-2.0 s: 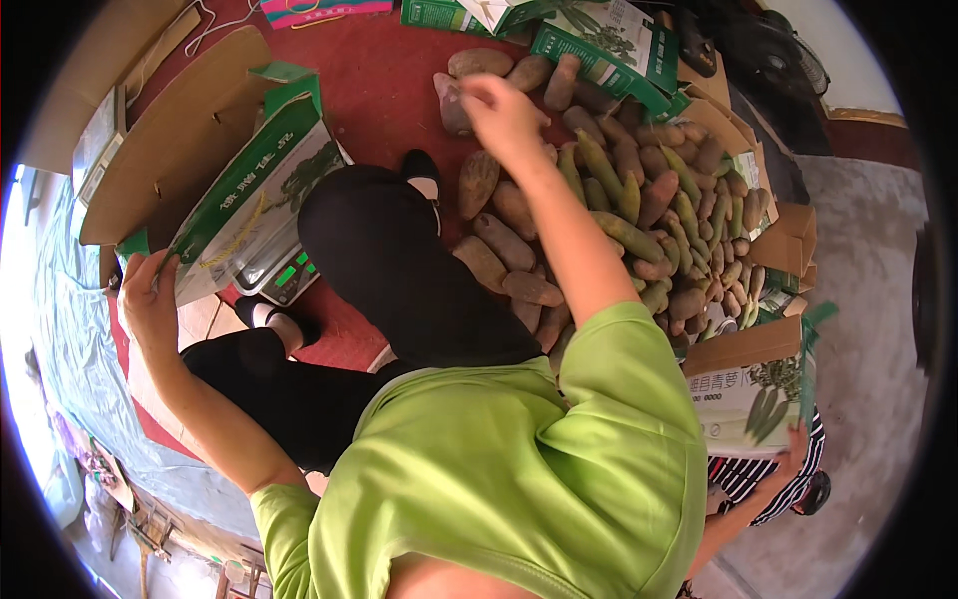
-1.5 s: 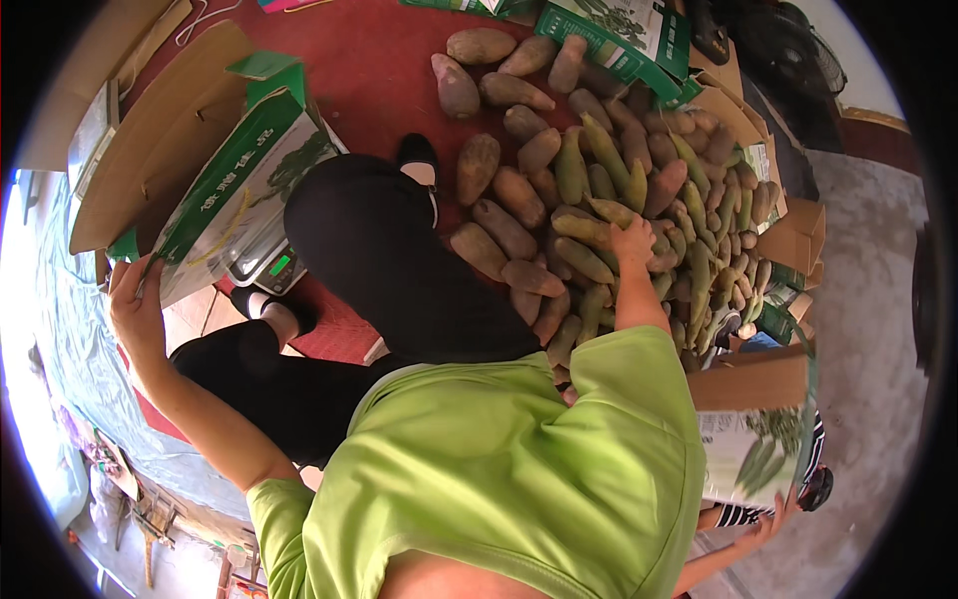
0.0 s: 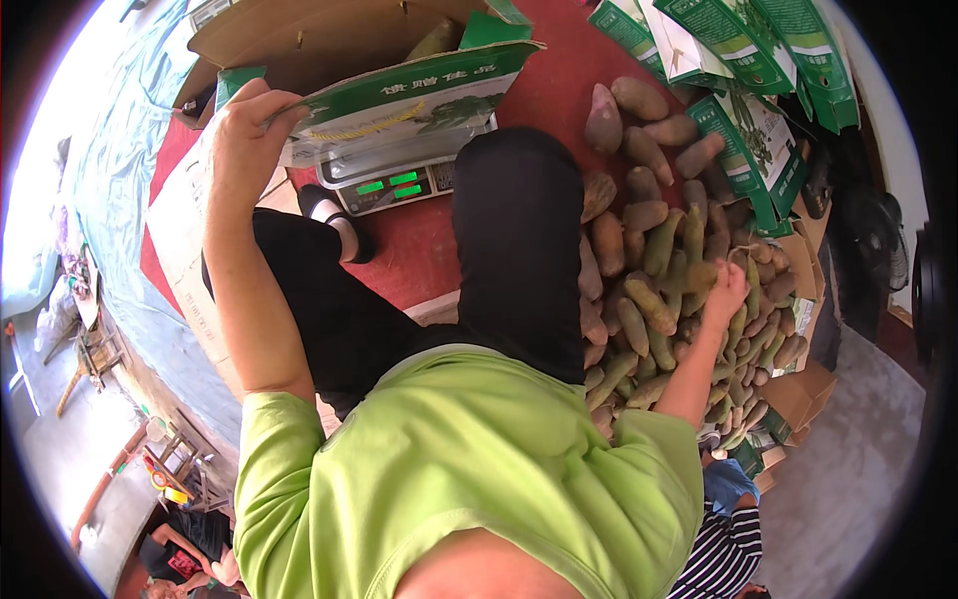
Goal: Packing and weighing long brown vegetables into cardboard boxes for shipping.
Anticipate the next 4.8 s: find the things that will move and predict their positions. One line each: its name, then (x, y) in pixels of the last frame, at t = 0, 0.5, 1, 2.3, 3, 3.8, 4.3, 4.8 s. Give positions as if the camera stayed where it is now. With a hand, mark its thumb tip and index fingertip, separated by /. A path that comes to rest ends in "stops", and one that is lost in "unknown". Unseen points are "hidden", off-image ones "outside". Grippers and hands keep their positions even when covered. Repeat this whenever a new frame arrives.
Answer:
green and white cardboard box: (367, 75) (395, 72) (422, 68) (385, 91) (369, 80) (396, 91) (403, 91) (375, 89)
yellow-green long vegetable: (700, 277) (751, 65) hidden hidden hidden hidden hidden hidden
thick olive-green vegetable: hidden hidden hidden (625, 309) (646, 172) (386, 43) hidden hidden
right hand: (722, 264)/(723, 260) (794, 60)/(783, 42) (587, 73)/(581, 66) (619, 329)/(644, 317) (641, 206)/(660, 197) (654, 213)/(661, 207) (577, 330)/(598, 301) (586, 309)/(611, 284)

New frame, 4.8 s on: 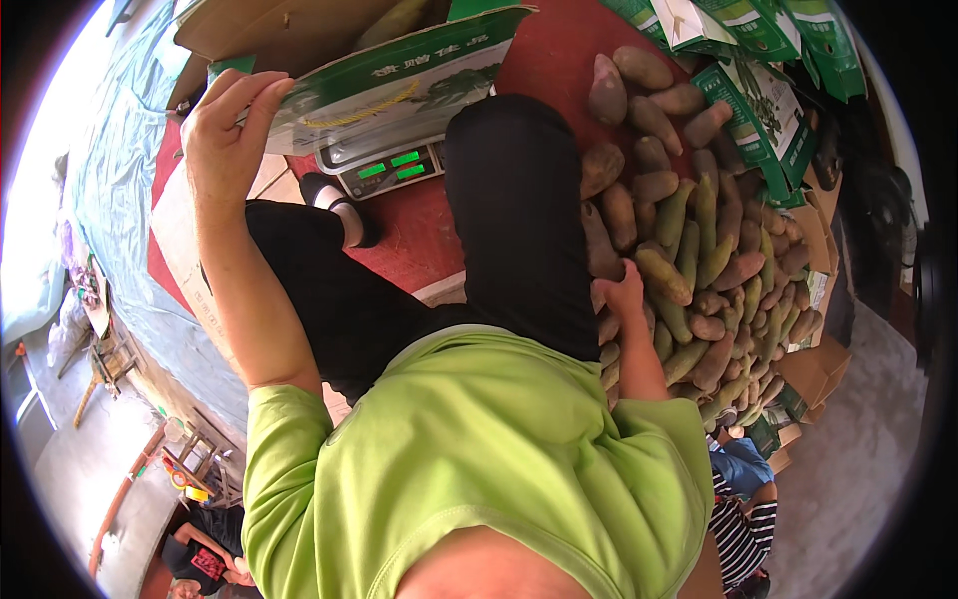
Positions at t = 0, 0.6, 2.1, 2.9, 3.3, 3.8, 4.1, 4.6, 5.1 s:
green and white cardboard box: (359, 63) (323, 47) (294, 44) (204, 371) (294, 399) (239, 428) stops
long brown vegetable: (606, 282) outside hidden hidden hidden hidden hidden hidden hidden
left hand: (283, 82)/(279, 76) (243, 83)/(245, 78) (164, 147)/(206, 131) (186, 428)/(200, 408) (265, 453)/(274, 439) (194, 449)/(192, 443) (143, 335)/(140, 320) (417, 71)/(425, 57) (418, 115)/(423, 97)
right hand: (599, 284)/(623, 258) outside outside (249, 285)/(254, 272) (284, 323)/(273, 319) (231, 214)/(220, 203) outside (756, 37)/(763, 33) (803, 27)/(809, 36)

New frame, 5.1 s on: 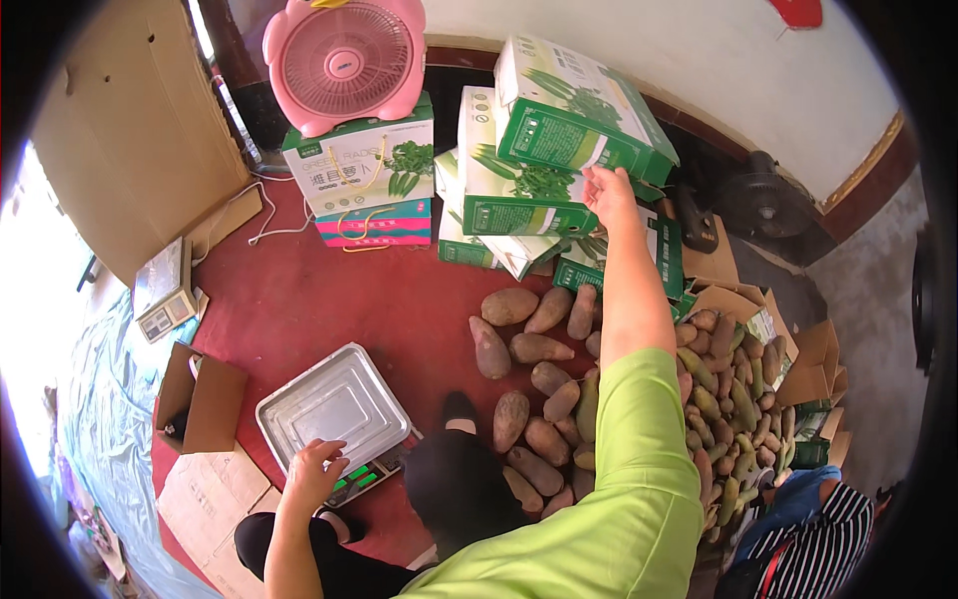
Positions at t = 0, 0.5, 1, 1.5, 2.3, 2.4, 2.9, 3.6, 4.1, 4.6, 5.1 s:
green and white cardboard box: (584, 117) (575, 92) (467, 122) (246, 353) (279, 391) (283, 386) (293, 400) (288, 402) (291, 401) (284, 410) (277, 410)
thick yellow-green vegetable: (608, 461) (608, 461) (608, 461) (608, 461) (608, 461) (608, 461) (608, 461) (608, 461) (599, 458) (597, 460) (557, 426)
left hand: (344, 463)/(343, 447) (339, 460)/(337, 442) (276, 450)/(269, 430) (181, 456)/(143, 446) (243, 464)/(240, 458) (246, 464)/(243, 458) (252, 473)/(252, 467) (238, 472)/(239, 457) (241, 467)/(241, 456) (251, 479)/(254, 466) (259, 482)/(259, 472)
right hand: (594, 166)/(606, 164) (597, 97)/(602, 95) (525, 122)/(537, 76) (316, 380)/(299, 365) (385, 357)/(382, 349) (388, 350)/(385, 341) (395, 363)/(388, 351) (527, 477)/(523, 471) (615, 455)/(618, 431) (599, 482)/(619, 459) (565, 443)/(570, 428)

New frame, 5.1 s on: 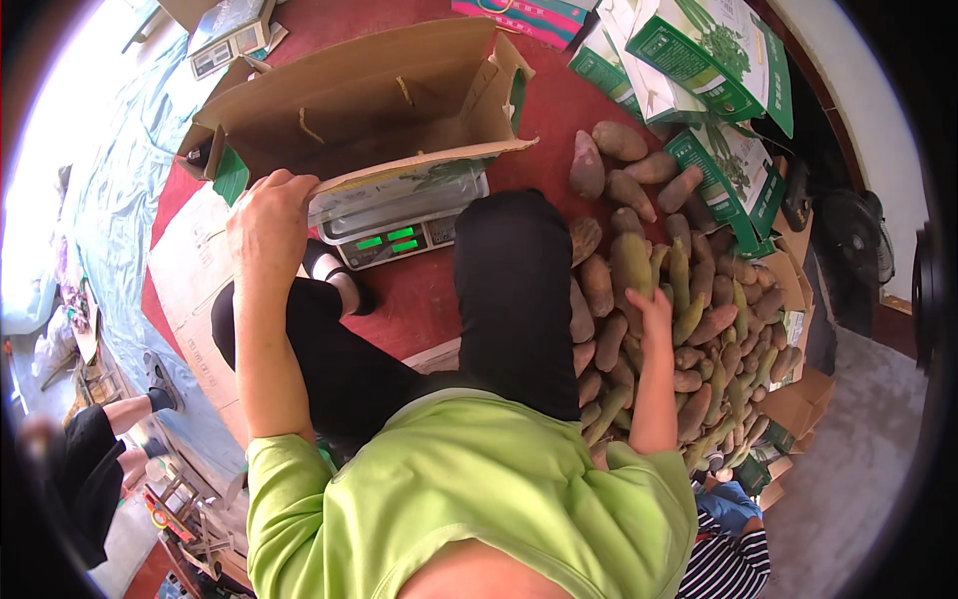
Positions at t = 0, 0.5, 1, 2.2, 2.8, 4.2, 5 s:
green and white cardboard box: (359, 120) (356, 123) (369, 121) (384, 110) (366, 110) (384, 112) (366, 114)
thick yellow-green vegetable: (633, 273) (431, 74) hidden (413, 149) stops
stubby brown vegetable: hidden hidden hidden (622, 253) (526, 47) hidden (460, 130)
long tapered green vegetable: (657, 265) (657, 265) (657, 265) (657, 265) hidden (648, 272) (624, 206)
right hand: (630, 294)/(637, 283) (473, 111)/(479, 56) (389, 132)/(383, 117) (618, 246)/(638, 256) (539, 93)/(570, 19) (630, 289)/(659, 289) (623, 234)/(624, 217)

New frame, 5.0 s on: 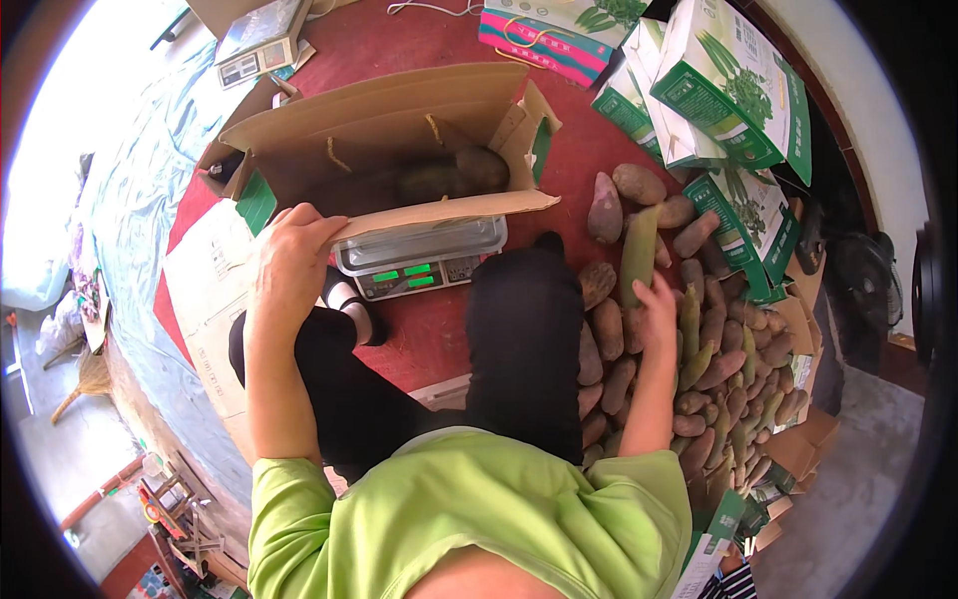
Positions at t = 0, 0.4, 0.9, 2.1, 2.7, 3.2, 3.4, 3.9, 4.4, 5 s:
green and white cardboard box: (389, 157) (383, 158) (396, 138) (411, 148) (389, 165) (374, 170) (369, 170) (369, 176) (407, 161) (405, 159)
long tapered green vegetable: (639, 255) (498, 112) (339, 187) hidden hidden hidden hidden hidden hidden hidden
plump brown vegetable: hidden hidden (660, 311) (632, 288) (644, 269) (568, 106) (380, 130) hidden hidden hidden
right hand: (637, 284)/(638, 266) (556, 182)/(548, 116) (380, 205)/(380, 179) (638, 302)/(643, 273) (633, 285)/(661, 264) (566, 161)/(598, 55) (403, 168)/(393, 96) (338, 178)/(331, 135) (650, 235)/(656, 221) (602, 349)/(606, 337)

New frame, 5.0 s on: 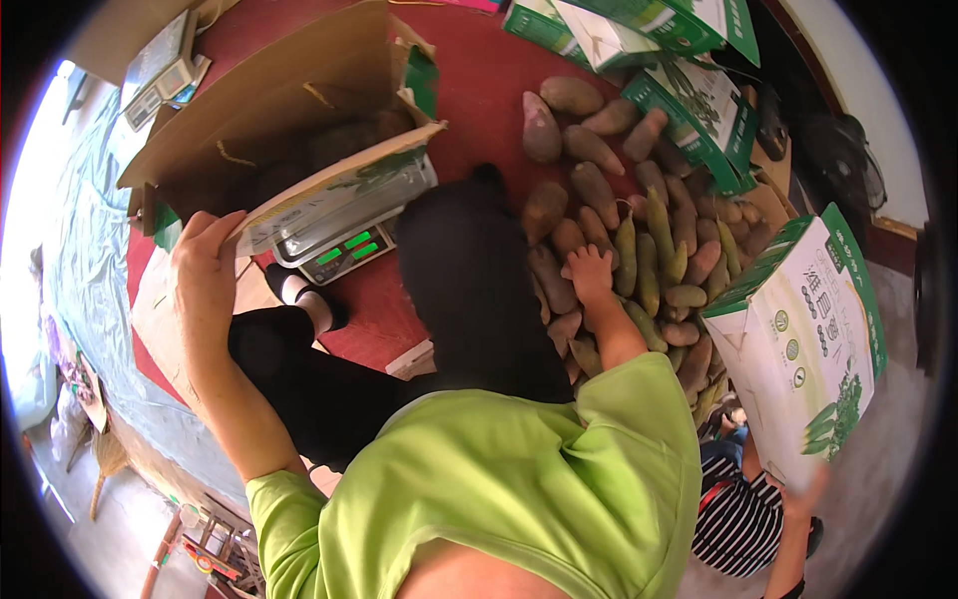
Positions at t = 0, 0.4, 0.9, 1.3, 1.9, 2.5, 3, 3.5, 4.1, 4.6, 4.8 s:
green and white cardboard box: (292, 135) (272, 141) (266, 156) (260, 154) (301, 146) (285, 141) (271, 156) (262, 159) (271, 148) (295, 146) (296, 147)
long reddish-brown vegetable: (588, 265) (582, 222) (494, 60) (320, 166) (320, 166) (320, 166) (320, 166) (320, 166) hidden hidden hidden
yellow-green long vegetable: (611, 315) (611, 315) (611, 315) (611, 315) (611, 315) (605, 295) (612, 249) (491, 39) (325, 137) stops
left hand: (232, 235)/(239, 214) (242, 240)/(247, 215) (244, 256)/(254, 227) (238, 243)/(249, 220) (235, 225)/(237, 208) (246, 234)/(251, 212) (259, 268)/(262, 235) (260, 264)/(262, 237) (248, 243)/(262, 218) (241, 217)/(241, 193) (231, 216)/(229, 190)
right hand: (574, 272)/(575, 259) (575, 228)/(592, 200) (456, 91)/outside (374, 82)/(382, 38) (607, 263)/(618, 253) (600, 313)/(614, 289) (609, 256)/(631, 230) (484, 59)/outside (422, 56)/(421, 35) (612, 262)/(617, 257) (607, 311)/(614, 308)

